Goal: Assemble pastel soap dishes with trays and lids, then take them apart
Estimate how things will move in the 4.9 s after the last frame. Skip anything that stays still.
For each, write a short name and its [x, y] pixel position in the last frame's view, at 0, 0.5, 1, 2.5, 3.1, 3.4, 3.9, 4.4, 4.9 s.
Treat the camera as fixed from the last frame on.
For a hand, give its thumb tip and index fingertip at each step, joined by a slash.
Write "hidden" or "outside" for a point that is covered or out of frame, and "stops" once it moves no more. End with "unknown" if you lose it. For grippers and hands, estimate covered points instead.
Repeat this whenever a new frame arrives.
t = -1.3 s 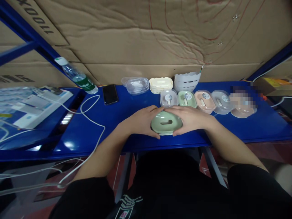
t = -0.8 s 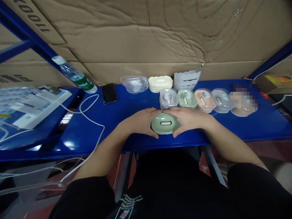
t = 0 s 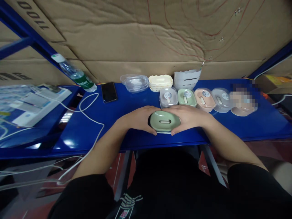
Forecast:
clear soap dish lid: [135, 82] [135, 82] [135, 82] [152, 78] [164, 100] [163, 105] [165, 111] [165, 118] [165, 118]
left hand: [157, 136]/[164, 112] [156, 132]/[165, 112] [160, 137]/[165, 110] [147, 96]/[143, 94] [152, 105]/[157, 105] [152, 104]/[154, 102] [155, 113]/[157, 99] [157, 131]/[164, 108] [157, 133]/[165, 111]
right hand: [171, 136]/[159, 112] [170, 137]/[159, 113] [168, 137]/[161, 113] [184, 99]/[177, 84] [191, 98]/[167, 98] [179, 119]/[165, 101] [173, 122]/[162, 102] [172, 129]/[161, 110] [172, 132]/[161, 114]

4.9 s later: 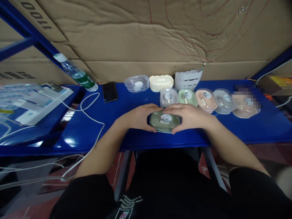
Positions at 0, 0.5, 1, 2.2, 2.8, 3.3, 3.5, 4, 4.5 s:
green slotted soap tray: [165, 122] [164, 122] [159, 121] [151, 103] [154, 100] stops
clear soap dish lid: [165, 119] [164, 119] [159, 119] [151, 100] [151, 96] stops
cream soap dish base: [162, 82] [162, 82] [162, 82] [162, 82] [166, 80] [174, 77] [177, 97] [166, 125] [167, 126]
left hand: [157, 134]/[165, 112] [156, 132]/[166, 112] [150, 128]/[161, 109] [144, 88]/[145, 86] [155, 82]/[156, 83] [156, 81]/[155, 81] [160, 97]/[156, 100] [161, 118]/[166, 117] [167, 117]/[165, 115]
right hand: [171, 133]/[161, 114] [171, 135]/[162, 119] [167, 136]/[158, 117] [157, 124]/[151, 108] [157, 123]/[151, 108] [171, 101]/[175, 78] [179, 97]/[177, 84] [175, 117]/[183, 118] [175, 118]/[182, 122]

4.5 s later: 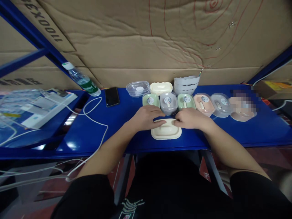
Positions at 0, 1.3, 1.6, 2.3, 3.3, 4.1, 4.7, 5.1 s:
gray slotted soap tray: [187, 82] [191, 75] [199, 63] [171, 121] [167, 125] stops
left hand: [166, 120]/[164, 118] [170, 143]/[172, 131] [173, 137]/[175, 126] [166, 129]/[175, 110] [166, 143]/[169, 116] [162, 138]/[170, 114] [162, 139]/[168, 115] [160, 136]/[165, 117]
right hand: [174, 121]/[181, 125] [196, 83]/[194, 79] [201, 78]/[201, 76] [176, 111]/[176, 114] [175, 138]/[162, 113] [178, 133]/[164, 111] [177, 135]/[165, 118] [176, 135]/[165, 117]

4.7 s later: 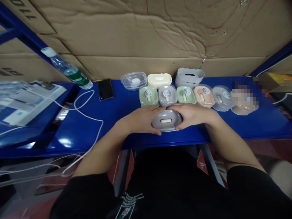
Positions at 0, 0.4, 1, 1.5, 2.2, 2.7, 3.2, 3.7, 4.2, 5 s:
gray slotted soap tray: [167, 120] [166, 120] [165, 121] [165, 121] [165, 121] [165, 121] [165, 121] [165, 120] [155, 123] [133, 114]
clear soap dish lid: [134, 80] [134, 80] [133, 80] [132, 69] [162, 107] [165, 114] [165, 117] [165, 117] [155, 121] [133, 111]
left hand: [161, 134]/[167, 110] [158, 132]/[165, 111] [132, 85]/[127, 80] [131, 80]/[129, 81] [156, 94]/[154, 90] [163, 131]/[165, 98] [158, 130]/[166, 108] [158, 131]/[166, 108] [144, 130]/[157, 109] [144, 126]/[143, 114]
right hand: [176, 131]/[164, 112] [176, 130]/[164, 112] [175, 130]/[164, 110] [169, 112]/[166, 91] [166, 119]/[161, 97] [170, 125]/[162, 102] [171, 132]/[161, 112] [170, 134]/[161, 111] [166, 132]/[154, 114] [153, 128]/[147, 107]

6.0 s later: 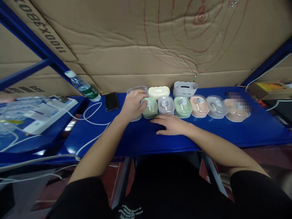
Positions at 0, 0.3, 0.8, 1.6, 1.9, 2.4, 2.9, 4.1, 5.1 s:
cream soap dish base: [159, 91] [159, 91] [163, 91] [168, 80] [163, 111] [162, 130] [166, 130] stops
gray slotted soap tray: [185, 88] [185, 88] [185, 88] [185, 88] [185, 88] [185, 88] [185, 88] [175, 94] [168, 129]
left hand: [146, 101]/[149, 98] [150, 94]/[154, 91] [155, 95]/[156, 95] [160, 85]/[157, 87] [158, 109]/[153, 111] [160, 124]/[160, 121] [162, 124]/[162, 124] [167, 119]/[169, 105] [164, 143]/[170, 122]
right hand: [156, 133]/[149, 122] [157, 133]/[151, 123] [157, 133]/[151, 123] [168, 110]/[166, 98] [172, 107]/[175, 92] [170, 121]/[179, 124] [184, 95]/[185, 95] [190, 90]/[187, 95] [173, 138]/[164, 122]

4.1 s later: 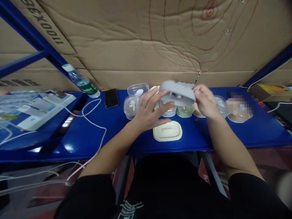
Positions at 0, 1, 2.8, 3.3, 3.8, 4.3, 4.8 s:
gray slotted soap tray: [178, 92] [170, 128] stops
clear soap dish lid: [138, 89] [138, 89] [145, 89] [162, 73] [166, 108] [166, 124] [168, 124]
left hand: [170, 118]/[171, 104] [166, 142]/[171, 121] [149, 92]/[147, 94] [155, 78]/[150, 82] [153, 121]/[151, 116] [156, 142]/[166, 113] [160, 138]/[167, 110]
right hand: [195, 89]/[190, 94] [174, 138]/[166, 121] [174, 138]/[161, 115] [174, 112]/[189, 75] [171, 126]/[164, 101] [176, 137]/[161, 115] [178, 135]/[163, 115]

